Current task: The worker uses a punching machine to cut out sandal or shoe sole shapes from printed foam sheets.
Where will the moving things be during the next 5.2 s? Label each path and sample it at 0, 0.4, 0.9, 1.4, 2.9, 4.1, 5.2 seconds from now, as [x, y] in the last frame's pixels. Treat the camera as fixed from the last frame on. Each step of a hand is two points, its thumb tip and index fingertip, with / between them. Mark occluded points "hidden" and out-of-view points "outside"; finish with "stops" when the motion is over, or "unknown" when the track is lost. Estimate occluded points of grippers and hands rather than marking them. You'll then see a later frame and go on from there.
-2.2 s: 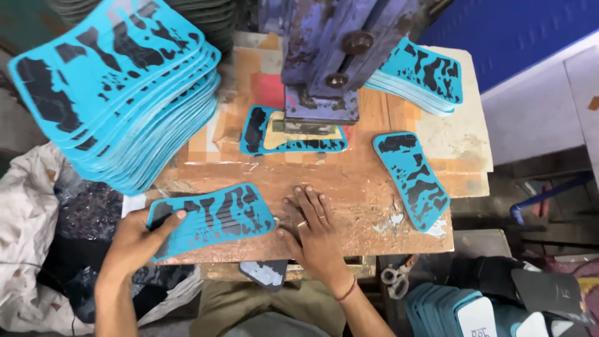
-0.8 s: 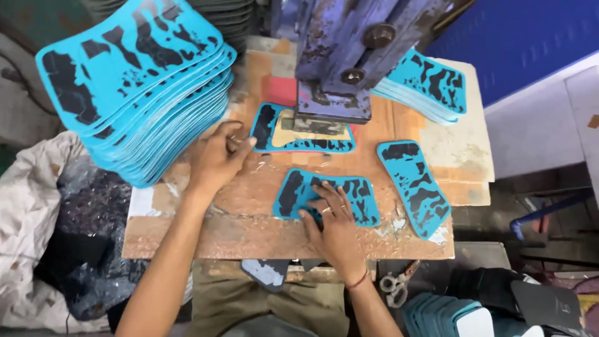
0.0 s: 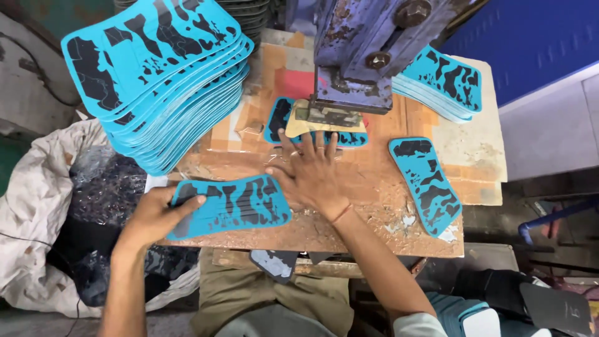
blue and black patterned sheet: [229, 206] [231, 211] [233, 208] [139, 41] [139, 41] hidden hidden
blue and black patterned sheet: [315, 131] [315, 136] [315, 136] [315, 136] [225, 212] [162, 37] [152, 61]
blue and black patterned sheet: [426, 185] [426, 185] [426, 185] [426, 175] [310, 135] [308, 126] [310, 148]
blue and black patterned sheet: hidden hidden hidden hidden [406, 194] [407, 182] [324, 192]
left hand: [199, 203]/[195, 206] [204, 208]/[199, 211] [198, 206]/[195, 204] [98, 78]/[39, 40] [200, 209]/[195, 210] [166, 103]/[107, 11] [263, 155]/[253, 151]
right hand: [270, 173]/[283, 134] [281, 200]/[292, 163] [299, 228]/[308, 198] [411, 176]/[429, 163] [266, 175]/[280, 136] [386, 195]/[404, 168] [282, 234]/[296, 200]

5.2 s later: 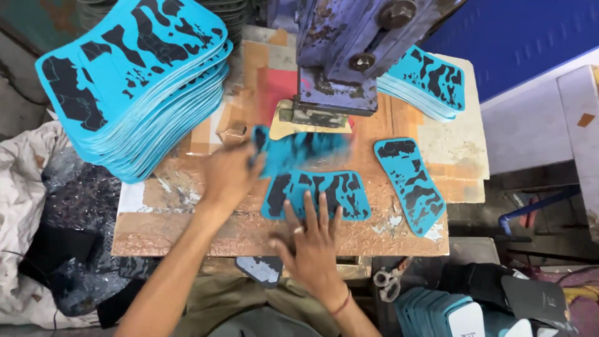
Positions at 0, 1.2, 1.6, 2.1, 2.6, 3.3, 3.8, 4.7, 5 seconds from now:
blue and black patterned sheet: [299, 150] [203, 220] [101, 41] [128, 62] [128, 62] [128, 62] [128, 62] hidden hidden
blue and black patterned sheet: [315, 196] [298, 139] [298, 139] [298, 139] [300, 136] [208, 243] [212, 236] [126, 60] [126, 60]
blue and black patterned sheet: [410, 185] [410, 185] [412, 185] [320, 194] [314, 195] [296, 136] [298, 141] stops
blue and black patterned sheet: hidden hidden hidden [410, 190] [410, 190] [410, 190] [410, 190] [375, 197] [320, 197]
left hand: [252, 159]/[242, 155] [172, 225]/[168, 227] [65, 56]/[59, 54] [222, 195]/[213, 172] [261, 130]/[249, 133] [187, 216]/[182, 212] [183, 226]/[184, 218] [194, 186]/[183, 167] [223, 185]/[204, 155]
right hand: [275, 238]/[288, 204] [283, 236]/[287, 209] [395, 180]/[412, 165] [301, 223]/[309, 205] [291, 222]/[298, 204] [248, 177]/[261, 139] [283, 228]/[287, 197] [368, 203]/[369, 191] [298, 215]/[306, 205]

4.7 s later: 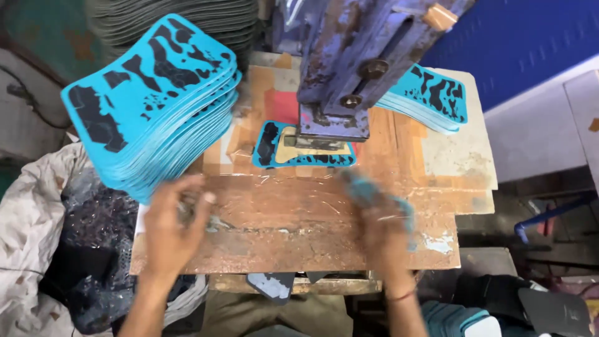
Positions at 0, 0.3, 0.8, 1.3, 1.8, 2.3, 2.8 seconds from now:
blue and black patterned sheet: [304, 154] [304, 154] [303, 156] [219, 221] [207, 196] [160, 87] [160, 87]
blue and black patterned sheet: [379, 208] [325, 208] [318, 205] [297, 146] [316, 156] stops
short stack of blue patterned sheets: [423, 96] [423, 96] [423, 96] [423, 96] [423, 96] [424, 101] [428, 160]
left hand: [204, 196]/[194, 179] [232, 196]/[215, 167] [262, 163]/[253, 159] [189, 225]/[187, 219] [166, 217]/[160, 206] [120, 182]/[116, 181] [242, 204]/[240, 192]
right hand: [372, 214]/[374, 203] [304, 226]/[311, 215] [278, 252]/[292, 217] [253, 189]/[266, 152] [350, 195]/[359, 169] [431, 66]/[440, 78] [427, 166]/[455, 141]

